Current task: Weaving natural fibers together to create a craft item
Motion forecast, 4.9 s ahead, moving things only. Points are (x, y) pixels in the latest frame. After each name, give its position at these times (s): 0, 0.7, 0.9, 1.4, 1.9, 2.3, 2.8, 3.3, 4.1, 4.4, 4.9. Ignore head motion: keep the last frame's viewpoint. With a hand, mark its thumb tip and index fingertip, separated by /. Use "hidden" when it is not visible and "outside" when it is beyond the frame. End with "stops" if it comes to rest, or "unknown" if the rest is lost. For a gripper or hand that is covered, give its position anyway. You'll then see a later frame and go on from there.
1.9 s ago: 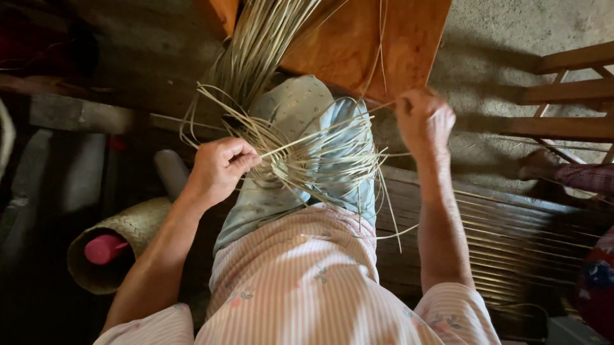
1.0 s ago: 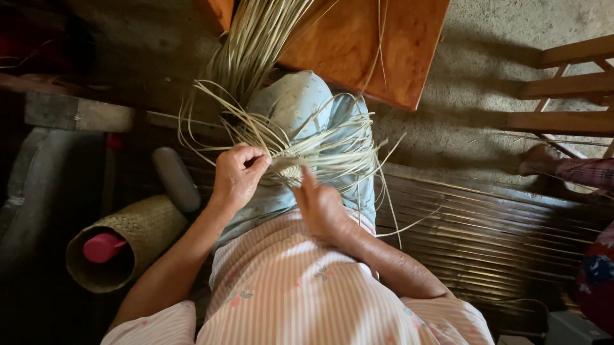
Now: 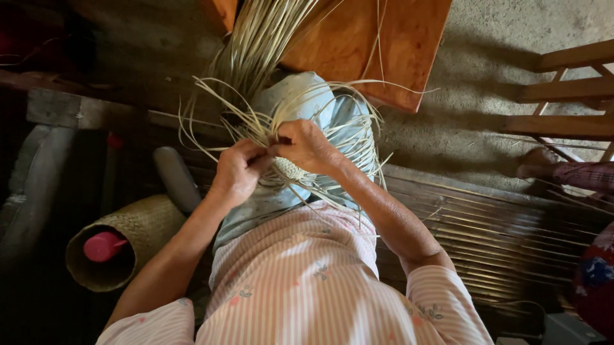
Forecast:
small woven straw piece with loose fiber ends: (285, 168) (285, 167) (287, 167) (291, 168) (291, 172) (290, 170) (290, 171) (293, 173) (291, 177) (288, 170) (298, 169)
left hand: (271, 158)/(270, 155) (272, 158)/(273, 162) (267, 158)/(271, 163) (274, 157)/(271, 162) (271, 162)/(274, 159) (275, 162)/(278, 164) (271, 159)/(276, 163) (278, 163)/(276, 168) (285, 160)/(285, 160) (281, 159)/(281, 160) (292, 159)/(284, 163)
right hand: (268, 155)/(286, 151) (271, 157)/(280, 158) (274, 154)/(282, 154) (273, 158)/(286, 158) (271, 153)/(285, 154) (295, 140)/(295, 151) (275, 158)/(277, 154) (284, 152)/(283, 158) (289, 156)/(291, 156) (268, 168)/(278, 158) (396, 162)/(398, 166)

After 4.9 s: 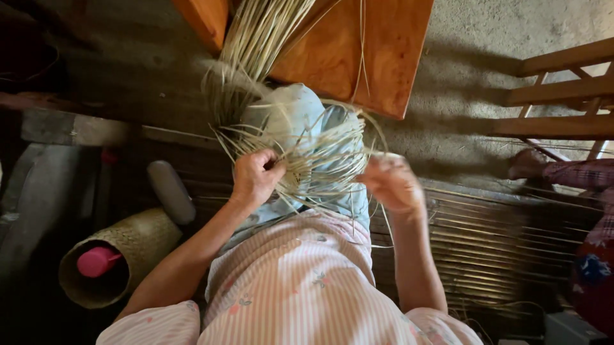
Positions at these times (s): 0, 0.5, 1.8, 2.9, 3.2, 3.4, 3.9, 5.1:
single pale fiber strand: hidden hidden hidden (297, 126) (329, 166) (306, 177) (293, 151) (296, 146)
left hand: (286, 166)/(279, 170) (286, 169)/(278, 153) (270, 66)/(265, 67) (200, 100)/(198, 99) (290, 162)/(290, 159) (301, 152)/(311, 155) (203, 84)/(202, 87) (298, 149)/(293, 150)
right hand: (388, 166)/(391, 170) (310, 195)/(316, 180) (379, 174)/(380, 175) (395, 158)/(394, 162) (355, 172)/(352, 172) (309, 197)/(309, 200) (403, 232)/(397, 235) (306, 158)/(299, 155)

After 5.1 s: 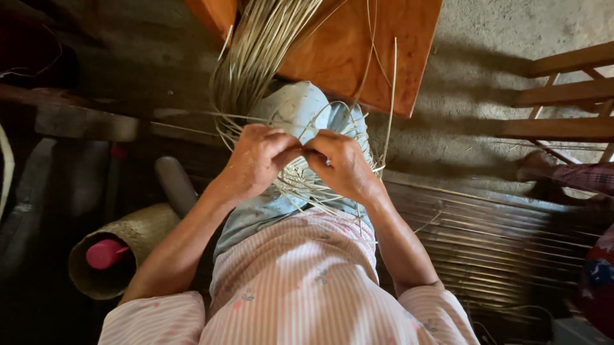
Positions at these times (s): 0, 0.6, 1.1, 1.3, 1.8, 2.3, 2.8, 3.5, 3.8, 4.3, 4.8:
small woven straw piece with loose fiber ends: (294, 176) (294, 176) (286, 165) (289, 167) (283, 172) (276, 174) stops
single pale fiber strand: (301, 147) (323, 133) hidden hidden hidden hidden hidden hidden hidden hidden hidden
left hand: (303, 150)/(299, 150) (261, 165)/(259, 168) (273, 171)/(270, 168) (272, 172)/(270, 169) (266, 173)/(265, 172) (266, 172)/(266, 168) stops
right hand: (311, 159)/(304, 156) (390, 107)/(388, 103) (287, 199)/(279, 176) (280, 201)/(274, 175) (317, 164)/(325, 156) (281, 181)/(288, 174) (285, 172)/(288, 166) (262, 166)/(273, 161) (265, 158)/(268, 155) (267, 166)/(266, 160) (271, 157)/(278, 156)

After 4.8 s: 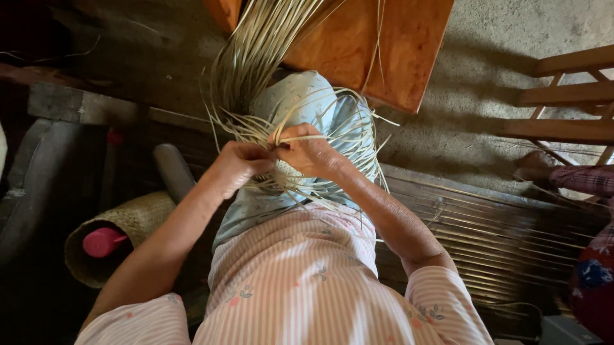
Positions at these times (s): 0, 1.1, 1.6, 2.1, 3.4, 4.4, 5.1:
left hand: (268, 168)/(271, 163) (270, 167)/(269, 170) (268, 159)/(273, 159) (273, 163)/(276, 166) (281, 156)/(272, 165) (225, 77)/(205, 71) (303, 38)/(300, 33)
right hand: (274, 152)/(281, 151) (273, 149)/(276, 155) (283, 163)/(283, 161) (271, 153)/(275, 150) (370, 159)/(386, 152) (299, 188)/(305, 188) (345, 169)/(344, 165)

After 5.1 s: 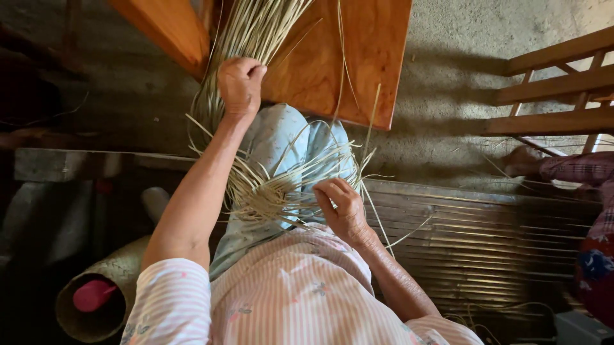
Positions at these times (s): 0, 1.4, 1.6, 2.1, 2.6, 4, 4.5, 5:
single pale fiber strand: hidden (267, 57) (317, 129) (305, 153) (303, 176) (275, 174) (265, 170) (301, 153)
left hand: (263, 70)/(259, 66) (264, 65)/(265, 64) (300, 131)/(307, 128) (257, 150)/(257, 149) (253, 171)/(245, 169) (184, 113)/(151, 91) (266, 175)/(262, 174) (235, 186)/(236, 186)
right hand: (317, 194)/(314, 190) (328, 180)/(324, 173) (332, 165)/(326, 149) (349, 164)/(349, 169) (343, 177)/(341, 183) (365, 215)/(363, 208) (275, 173)/(271, 172) (369, 130)/(371, 120)

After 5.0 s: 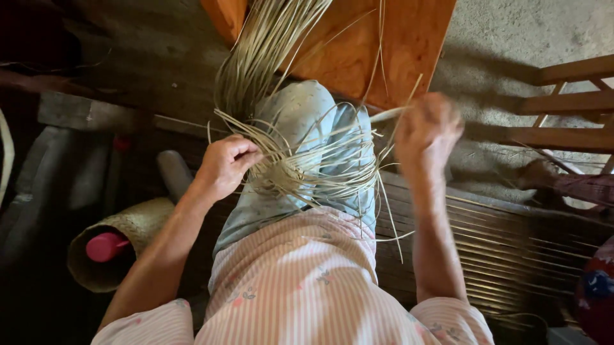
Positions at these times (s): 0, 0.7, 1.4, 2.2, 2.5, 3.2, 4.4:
left hand: (260, 157)/(260, 157) (270, 165)/(269, 161) (268, 164)/(272, 159) (268, 163)/(271, 165) (271, 164)/(274, 165) (270, 164)/(277, 160) (274, 161)/(272, 154)
right hand: (402, 122)/(407, 111) (283, 202)/(288, 172) (267, 159)/(282, 155) (279, 164)/(282, 163) (285, 154)/(284, 161) (272, 161)/(274, 155) (276, 156)/(275, 152)

